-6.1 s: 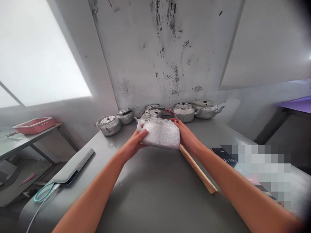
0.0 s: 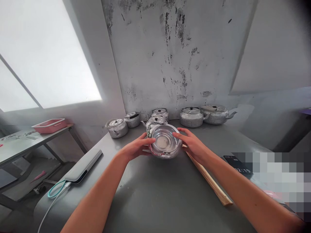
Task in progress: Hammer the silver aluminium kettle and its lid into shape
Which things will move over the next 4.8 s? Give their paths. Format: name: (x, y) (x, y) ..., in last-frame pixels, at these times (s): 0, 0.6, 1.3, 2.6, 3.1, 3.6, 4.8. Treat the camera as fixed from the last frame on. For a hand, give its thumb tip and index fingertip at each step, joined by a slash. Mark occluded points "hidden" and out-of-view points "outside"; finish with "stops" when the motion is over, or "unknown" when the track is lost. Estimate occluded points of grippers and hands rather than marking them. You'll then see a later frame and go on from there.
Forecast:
silver aluminium kettle with red and green wrapped handle: (164, 141) (161, 135) (160, 138) (163, 137) (165, 136) (165, 136) (160, 141)
left hand: (154, 137)/(157, 137) (151, 134)/(153, 129) (145, 127)/(152, 129) (161, 166)/(154, 121) (165, 154)/(157, 123) (165, 153)/(158, 123) (154, 139)/(149, 125)
right hand: (174, 132)/(172, 131) (171, 134)/(176, 126) (169, 141)/(174, 127) (174, 134)/(171, 130) (172, 133)/(169, 128) (171, 143)/(172, 125) (173, 140)/(169, 135)

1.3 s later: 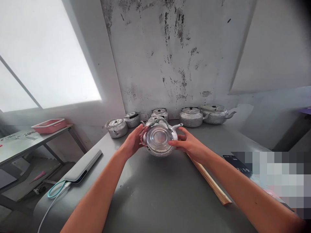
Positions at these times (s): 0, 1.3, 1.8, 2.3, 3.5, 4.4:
wooden-handled hammer: (204, 173) (204, 173) (204, 173) (204, 173) (204, 173) (212, 159)
left hand: (145, 126)/(152, 129) (161, 166)/(153, 121) (164, 154)/(157, 123) (165, 153)/(158, 123) (154, 139)/(148, 125) (162, 143)/(151, 124)
right hand: (169, 140)/(174, 127) (174, 134)/(170, 130) (171, 133)/(168, 128) (171, 143)/(171, 125) (173, 140)/(169, 135) (197, 139)/(191, 140)

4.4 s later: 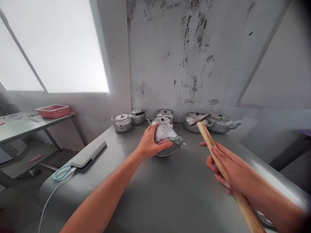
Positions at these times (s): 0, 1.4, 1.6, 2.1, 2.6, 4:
silver aluminium kettle with red and green wrapped handle: (166, 139) (168, 142) (169, 143) stops
wooden-handled hammer: (221, 165) (191, 174) (190, 175) (193, 176) (195, 178) (197, 173)
left hand: (172, 144)/(161, 124) (189, 141)/(182, 133) (189, 141)/(183, 134) (190, 142)/(183, 134) (192, 144)/(184, 135) (191, 141)/(181, 134)
right hand: (209, 144)/(200, 145) (182, 166)/(187, 178) (181, 166)/(183, 177) (183, 165)/(186, 177) (185, 165)/(188, 177) (187, 165)/(192, 177)

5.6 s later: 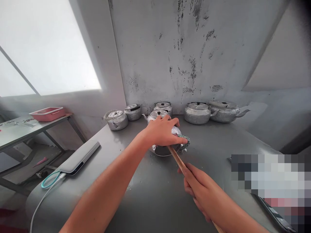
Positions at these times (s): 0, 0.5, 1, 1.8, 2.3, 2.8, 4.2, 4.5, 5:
silver aluminium kettle with red and green wrapped handle: (166, 139) (162, 139) (163, 139) (163, 141) (163, 141) (163, 140) (160, 142) stops
wooden-handled hammer: (187, 175) (183, 179) (178, 173) (183, 177) (181, 177) (182, 176) (181, 180) (179, 180) (177, 180)
left hand: (189, 142)/(179, 129) (185, 146)/(173, 128) (187, 144)/(175, 128) (190, 146)/(176, 129) (188, 145)/(175, 129) (186, 145)/(174, 130) (183, 161)/(170, 127) (184, 158)/(170, 129) (178, 148)/(168, 126)
right hand: (183, 167)/(180, 178) (179, 171)/(178, 186) (174, 165)/(173, 180) (177, 164)/(175, 177) (176, 167)/(173, 175) (175, 164)/(171, 175) (174, 167)/(177, 183) (173, 168)/(174, 183) (171, 174)/(169, 181)

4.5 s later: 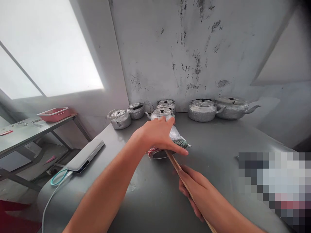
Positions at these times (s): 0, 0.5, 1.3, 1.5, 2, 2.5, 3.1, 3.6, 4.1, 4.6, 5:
wooden-handled hammer: (184, 179) (182, 179) (183, 179) (183, 175) (182, 179) (180, 180) (179, 177) (176, 180) (175, 178) (176, 177) (175, 179)
left hand: (190, 156)/(175, 127) (183, 146)/(172, 123) (179, 144)/(179, 126) (178, 143)/(179, 125) (179, 148)/(174, 126) (189, 146)/(179, 130) (189, 146)/(178, 130) (184, 143)/(175, 130) (184, 146)/(173, 129) stops
right hand: (178, 167)/(179, 182) (176, 173)/(174, 179) (179, 168)/(178, 182) (181, 167)/(179, 182) (177, 169)/(177, 186) (177, 170)/(176, 183) (178, 170)/(174, 183) (171, 168)/(168, 182) stops

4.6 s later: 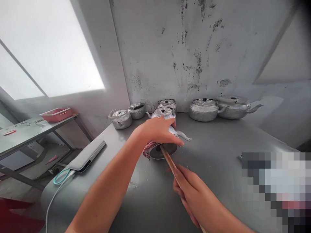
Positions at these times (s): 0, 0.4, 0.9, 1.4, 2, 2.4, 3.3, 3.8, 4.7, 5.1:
left hand: (185, 145)/(175, 128) (185, 145)/(175, 127) (185, 145)/(176, 128) (190, 148)/(179, 132) (191, 149)/(179, 132) (190, 148)/(179, 133) (189, 147)/(178, 131) (186, 145)/(177, 130) (182, 137)/(179, 124) (180, 142)/(176, 126)
right hand: (175, 168)/(172, 180) (173, 168)/(172, 182) (174, 170)/(171, 181) (175, 170)/(171, 182) (175, 170)/(172, 182) (175, 171)/(174, 187) (173, 170)/(170, 180) (173, 168)/(170, 180) (178, 168)/(178, 181) (178, 169)/(178, 184)

